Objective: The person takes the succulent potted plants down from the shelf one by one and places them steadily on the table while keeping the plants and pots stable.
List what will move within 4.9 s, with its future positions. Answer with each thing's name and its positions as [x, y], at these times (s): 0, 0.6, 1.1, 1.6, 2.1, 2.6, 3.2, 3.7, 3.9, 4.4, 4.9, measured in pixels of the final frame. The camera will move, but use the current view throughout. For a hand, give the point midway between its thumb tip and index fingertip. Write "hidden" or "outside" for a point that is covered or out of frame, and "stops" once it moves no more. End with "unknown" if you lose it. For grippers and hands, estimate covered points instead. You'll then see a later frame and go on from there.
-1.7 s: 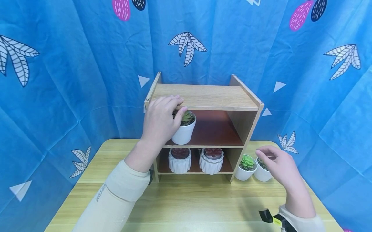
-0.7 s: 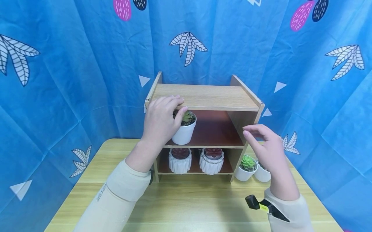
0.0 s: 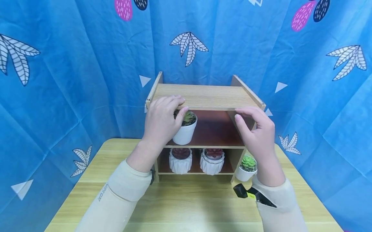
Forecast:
right hand: [234, 113] [223, 104] [217, 105] stops

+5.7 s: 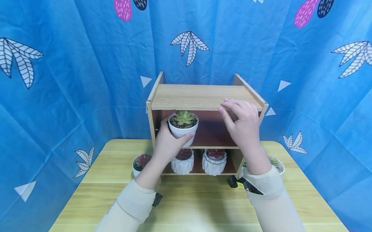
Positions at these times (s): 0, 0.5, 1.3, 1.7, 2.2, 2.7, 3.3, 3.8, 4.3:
light green succulent in a smooth white pot: [184, 128] [182, 131] [178, 138] [169, 142] [161, 146] [150, 149] [134, 148] [128, 149] [124, 150]
left hand: [179, 123] [178, 126] [173, 134] [165, 138] [157, 143] [145, 148] [130, 146] [123, 146] [118, 148]

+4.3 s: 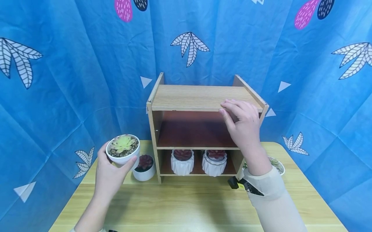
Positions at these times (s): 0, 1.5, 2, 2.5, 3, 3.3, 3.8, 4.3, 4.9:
light green succulent in a smooth white pot: [124, 151] [109, 159] [112, 161] [115, 163] [115, 165] stops
left hand: [118, 149] [111, 156] [113, 157] [114, 159] [115, 161] [115, 163] [114, 165] stops

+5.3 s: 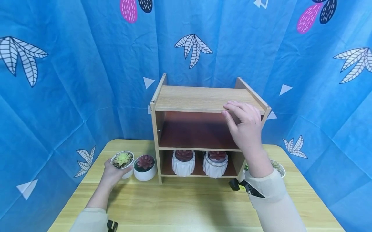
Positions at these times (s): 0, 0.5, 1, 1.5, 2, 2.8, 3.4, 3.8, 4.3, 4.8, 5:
left hand: [117, 164] [115, 164] [116, 161] [124, 157] [131, 155] [145, 149] [158, 144] [163, 138] [171, 131] [178, 127] [180, 125]

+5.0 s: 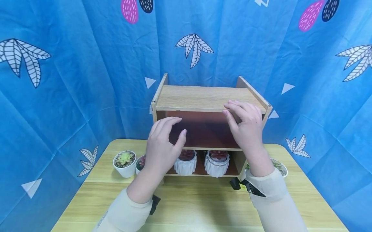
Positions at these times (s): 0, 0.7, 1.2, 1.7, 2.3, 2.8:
left hand: [181, 125] [188, 114] [192, 107] stops

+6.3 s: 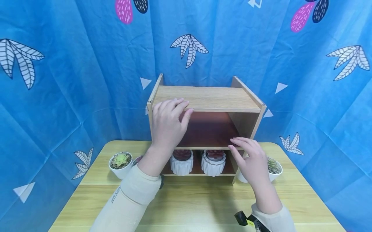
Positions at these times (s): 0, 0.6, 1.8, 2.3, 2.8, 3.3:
right hand: [228, 144] [227, 152] [218, 158] [215, 156] stops

